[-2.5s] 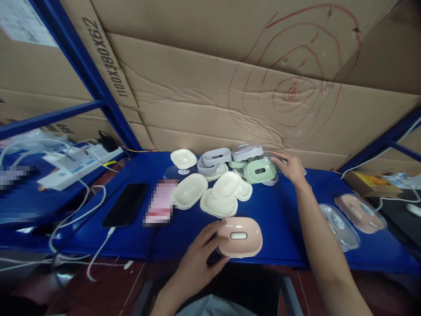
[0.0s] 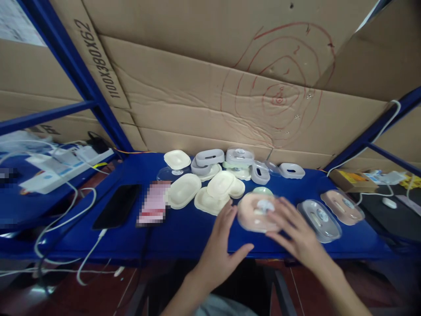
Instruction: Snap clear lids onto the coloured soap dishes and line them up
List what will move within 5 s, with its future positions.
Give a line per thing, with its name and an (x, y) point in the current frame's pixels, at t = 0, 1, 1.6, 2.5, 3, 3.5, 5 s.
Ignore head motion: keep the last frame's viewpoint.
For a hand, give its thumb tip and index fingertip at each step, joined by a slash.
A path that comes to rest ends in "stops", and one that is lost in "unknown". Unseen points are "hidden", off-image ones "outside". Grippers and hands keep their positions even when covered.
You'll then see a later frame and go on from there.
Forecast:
pink soap dish: (261, 212) (285, 186) stops
clear lid with sticker: (262, 210) (288, 184) stops
green soap dish: (262, 191) (232, 226) (212, 224) (255, 219) (243, 230) (241, 232) (238, 234)
cream oval tray: (236, 187) (236, 187) (248, 198) hidden hidden hidden hidden
clear lid with sticker: hidden hidden (270, 168) (270, 168) (266, 166) (283, 173) (240, 232)
left hand: (247, 244)/(239, 209) (222, 250)/(227, 240) (202, 244)/(201, 237) (245, 237)/(249, 228) (231, 248)/(236, 239) (232, 251)/(234, 241) (232, 251)/(233, 218)
right hand: (274, 230)/(270, 211) (259, 180)/(258, 174) (253, 213)/(248, 206) (270, 238)/(263, 225) (270, 171)/(272, 164) (287, 174)/(285, 171) (251, 252)/(244, 230)

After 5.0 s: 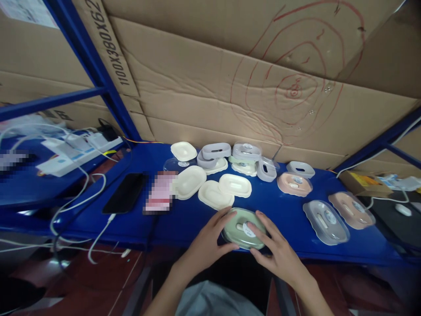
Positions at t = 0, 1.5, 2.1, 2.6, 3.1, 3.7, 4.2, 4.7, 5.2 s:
green soap dish: (244, 229) (270, 206) stops
clear lid with sticker: (245, 227) (270, 203) stops
lavender soap dish: (266, 169) (242, 208) (219, 221) (218, 220) (224, 214) (223, 215) (222, 221) (311, 169) (316, 175)
cream oval tray: (216, 196) (220, 221) (221, 238) hidden hidden hidden hidden hidden hidden
clear lid with sticker: hidden (269, 168) (269, 168) (269, 168) (269, 165) (223, 211) (222, 217) (312, 166) (316, 172)
left hand: (235, 244)/(237, 212) (209, 235)/(221, 216) (205, 236)/(209, 208) (206, 236)/(212, 220) (213, 231)/(217, 217) (214, 230)/(211, 201) (213, 231)/(213, 203) (212, 224)/(212, 201) (213, 222)/(218, 208)
right hand: (254, 248)/(248, 225) (261, 226)/(253, 216) (238, 235)/(227, 226) (255, 204)/(246, 193) (269, 172)/(266, 157) (232, 233)/(230, 199) (227, 236)/(225, 204) (307, 178)/(319, 163) unknown

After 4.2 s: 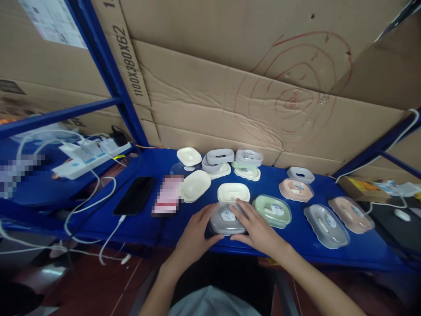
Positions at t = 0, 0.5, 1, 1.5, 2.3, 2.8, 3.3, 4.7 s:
lavender soap dish: (229, 220) (309, 173) (314, 180) (319, 185) stops
clear lid with sticker: (229, 216) (310, 171) (315, 177) (320, 183) stops
lavender soap dish: (301, 175) (301, 175) (301, 175) (269, 193) (228, 216) stops
cream oval tray: (234, 192) (234, 192) (234, 192) (232, 204) (226, 233) hidden hidden hidden
clear lid with sticker: (184, 169) (184, 169) (184, 169) (184, 169) (184, 169) (184, 169) (184, 166) (230, 211)
left hand: (217, 233)/(218, 206) (217, 226)/(217, 204) (218, 224)/(222, 210) (222, 216)/(227, 212) (216, 232)/(224, 224) (186, 185)/(190, 175) (191, 171)/(185, 157) (225, 230)/(227, 204)
right hand: (232, 239)/(229, 206) (307, 182)/(317, 169) unknown

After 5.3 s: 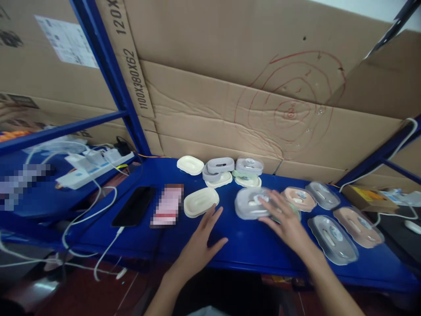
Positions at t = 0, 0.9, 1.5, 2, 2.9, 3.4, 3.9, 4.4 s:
lavender soap dish: (255, 205) (269, 188) (277, 179) stops
clear lid with sticker: (257, 202) (270, 185) (277, 176) stops
cream oval tray: (201, 202) (212, 211) (209, 219) (208, 209) (207, 200) stops
cream oval tray: (222, 180) (222, 180) (218, 184) (234, 217) (233, 227) hidden hidden hidden
lavender soap dish: (220, 165) (220, 165) (220, 165) (220, 165) (242, 197) (233, 225) (234, 222) (235, 221)
left hand: (222, 237)/(222, 209) (211, 227)/(220, 219) (212, 234)/(219, 230) (205, 224)/(208, 220) (221, 241)/(222, 227) (220, 242)/(224, 223) (212, 195)/(213, 186) (194, 177)/(190, 171)

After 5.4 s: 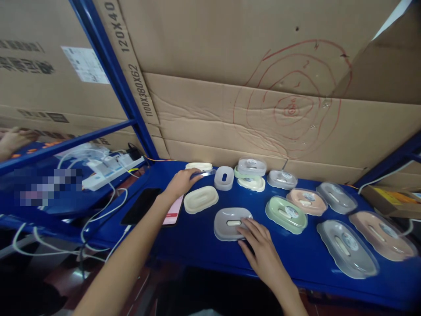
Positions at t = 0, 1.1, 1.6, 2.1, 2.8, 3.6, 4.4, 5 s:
clear lid with sticker: (201, 174) (234, 219) (236, 217) (236, 218) (236, 219) (236, 220) stops
left hand: (203, 176)/(202, 173) (230, 235)/(235, 224) (230, 234)/(235, 223) (230, 231)/(229, 212) (231, 233)/(232, 211) (229, 236)/(233, 214) (230, 237)/(231, 214) (228, 240)/(231, 216)
right hand: (243, 242)/(236, 228) (247, 236)/(246, 215) (249, 235)/(249, 215) (247, 235)/(253, 211) (246, 237)/(246, 215) (247, 239)/(247, 219) (248, 239)/(247, 221) (246, 243)/(246, 221)

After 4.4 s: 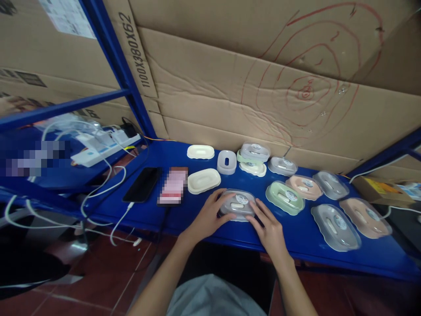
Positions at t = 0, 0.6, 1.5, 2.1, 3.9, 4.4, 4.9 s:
cream oval tray: (204, 181) (204, 181) (220, 192) (221, 198) hidden hidden hidden
lavender soap dish: (237, 206) (236, 206) (308, 182) (311, 184) stops
lavender soap dish: (226, 162) (226, 162) (226, 162) (226, 168) (229, 187) stops
clear lid with sticker: (237, 203) (237, 202) (308, 180) (312, 181) stops
cream oval tray: (201, 152) (201, 152) (201, 152) (201, 152) (242, 214) (235, 214) (220, 215)
clear lid with sticker: (255, 151) (255, 151) (255, 151) (255, 151) (254, 151) (256, 193) (259, 203)
left hand: (233, 215)/(235, 195) (231, 218)/(235, 196) (218, 203)/(226, 197) (214, 209)/(219, 202) (238, 229)/(249, 226) (225, 227)/(231, 205) (207, 228)/(210, 224)
right hand: (250, 218)/(250, 202) (249, 221)/(250, 202) (297, 185)/(312, 172) (222, 178)/(224, 169) (253, 154)/(256, 142) (261, 210)/(262, 191) (262, 216)/(263, 200)

